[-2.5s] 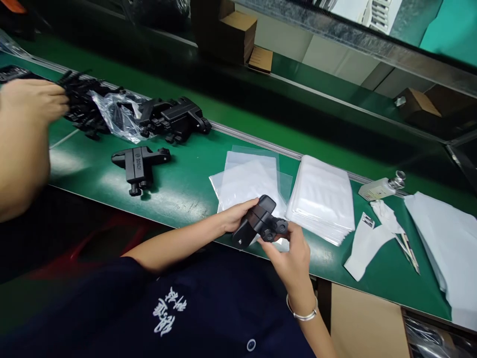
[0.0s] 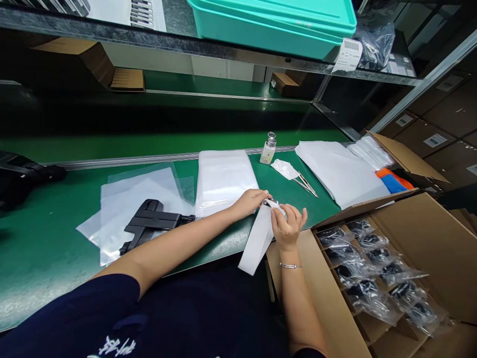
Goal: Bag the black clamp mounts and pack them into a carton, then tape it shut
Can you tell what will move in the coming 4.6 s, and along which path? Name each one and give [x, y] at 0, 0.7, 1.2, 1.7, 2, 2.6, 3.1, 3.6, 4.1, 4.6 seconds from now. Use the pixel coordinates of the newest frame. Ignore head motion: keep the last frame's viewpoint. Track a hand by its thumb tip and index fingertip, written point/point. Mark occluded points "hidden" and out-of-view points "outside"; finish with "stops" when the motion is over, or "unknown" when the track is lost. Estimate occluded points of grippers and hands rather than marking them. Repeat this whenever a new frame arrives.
black clamp mount: [153, 221] [153, 221] [124, 229] [109, 232] [107, 233] [108, 233] [108, 234] [107, 234] [98, 234] [122, 229]
white label backing strip: [259, 237] [280, 189] stops
small barcode label: [271, 204] [276, 209] [170, 225] [166, 227] [166, 228] [165, 228] [166, 227] [164, 228] [164, 229] [168, 229]
left hand: [269, 193]/[272, 201] [212, 184]/[220, 171] [153, 224]/[161, 208] [153, 225]/[162, 208] [152, 224]/[161, 209] [153, 224]/[162, 209] [153, 224]/[162, 208] [152, 224]/[162, 209] [147, 227]/[157, 212] [156, 240]/[163, 233]
right hand: [273, 210]/[271, 211] [284, 214]/[281, 214] [177, 217]/[182, 225] [170, 219]/[174, 227] [170, 219]/[174, 226] [169, 218]/[173, 227] [170, 219]/[175, 227] [168, 219]/[173, 227] [167, 220]/[173, 228] [183, 226]/[186, 211]

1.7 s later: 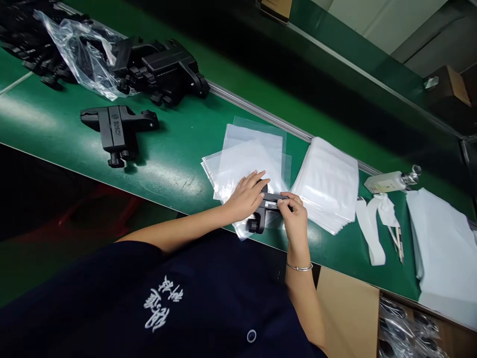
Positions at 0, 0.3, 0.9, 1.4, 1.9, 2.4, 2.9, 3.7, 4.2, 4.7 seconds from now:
black clamp mount: [267, 203] [265, 203] [266, 203] [266, 204] [266, 204] [266, 205] [277, 208] [298, 223] [397, 269] [386, 269]
small barcode label: [271, 205] [271, 205] [270, 204] [271, 204] [271, 205] [270, 205] [271, 207] [277, 212] [346, 238] hidden
clear plastic bag: hidden hidden hidden hidden hidden hidden hidden [249, 187] [249, 187] [247, 198]
left hand: [262, 194]/[270, 182] [262, 194]/[270, 182] [261, 194]/[269, 182] [262, 194]/[270, 182] [261, 193]/[269, 182] [263, 197]/[272, 186] [263, 212]/[265, 207] [246, 183]/[253, 172] [276, 247]/[287, 221] [246, 234]/[254, 228]
right hand: [279, 201]/[277, 208] [279, 200]/[277, 208] [279, 200]/[277, 208] [278, 201]/[278, 209] [278, 200]/[278, 210] [277, 200]/[276, 209] [286, 214]/[288, 199] [284, 222]/[294, 202] [349, 255]/[376, 249] [353, 250]/[355, 240]

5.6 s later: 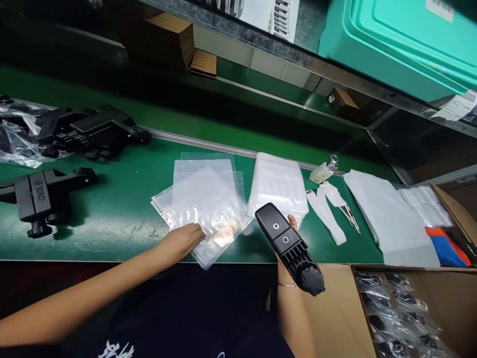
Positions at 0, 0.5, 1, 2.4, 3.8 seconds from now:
black clamp mount: [287, 246] [281, 243] [241, 234] [242, 244] [219, 245]
clear plastic bag: [212, 219] [213, 221] [208, 224] [214, 227] [229, 230]
left hand: [200, 236]/[202, 241] [199, 229]/[196, 237] [218, 223]/[217, 228] [219, 228]/[216, 235] [227, 233]/[230, 209]
right hand: [286, 229]/[283, 216] [285, 227]/[276, 214] [256, 238]/[260, 222] [259, 250]/[263, 233] [282, 235]/[285, 217]

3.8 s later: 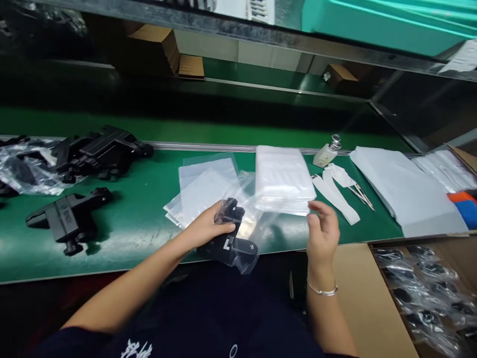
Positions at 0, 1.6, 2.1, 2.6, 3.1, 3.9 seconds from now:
black clamp mount: [233, 239] outside hidden hidden hidden hidden
black clamp mount: [69, 218] [69, 218] [69, 218] [143, 196] [223, 221] [251, 216]
clear plastic bag: [240, 224] [460, 355] hidden hidden hidden hidden
left hand: [238, 226]/[238, 204] [284, 252]/[289, 244] [135, 195]/[138, 191] [130, 201]/[152, 201] [207, 207]/[219, 204] [235, 226]/[234, 199]
right hand: [291, 221]/[292, 203] outside unknown

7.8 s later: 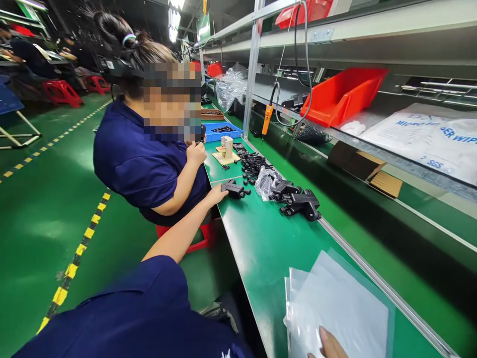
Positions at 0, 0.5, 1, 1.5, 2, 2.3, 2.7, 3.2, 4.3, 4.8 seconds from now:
black clamp mount: [236, 198] [238, 204] [247, 222] [280, 256] [282, 257] [299, 233] [393, 117] [366, 126] stops
black clamp mount: [303, 203] [303, 203] [303, 203] [303, 203] [303, 203] [303, 203] [303, 203] [303, 203] [364, 333] outside

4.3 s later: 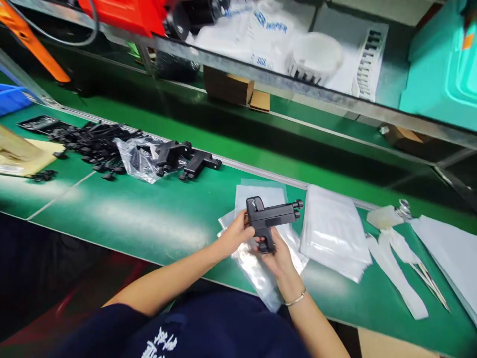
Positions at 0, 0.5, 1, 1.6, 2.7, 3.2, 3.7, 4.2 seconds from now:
black clamp mount: [268, 219] [273, 238] [323, 262] [295, 260] [291, 265] [295, 264] [280, 269] [279, 258]
left hand: [251, 223]/[253, 211] [257, 224]/[258, 215] [273, 256]/[276, 237] [282, 247]/[275, 229] [280, 264]/[272, 241] [275, 278]/[275, 230] [270, 281]/[278, 256] [261, 244]/[257, 229]
right hand: [268, 226]/[259, 227] [275, 246]/[271, 235] [338, 265]/[327, 246] [327, 267]/[309, 248] [313, 258]/[308, 267] [300, 276]/[305, 250] [289, 273]/[290, 243] [309, 272]/[304, 253]

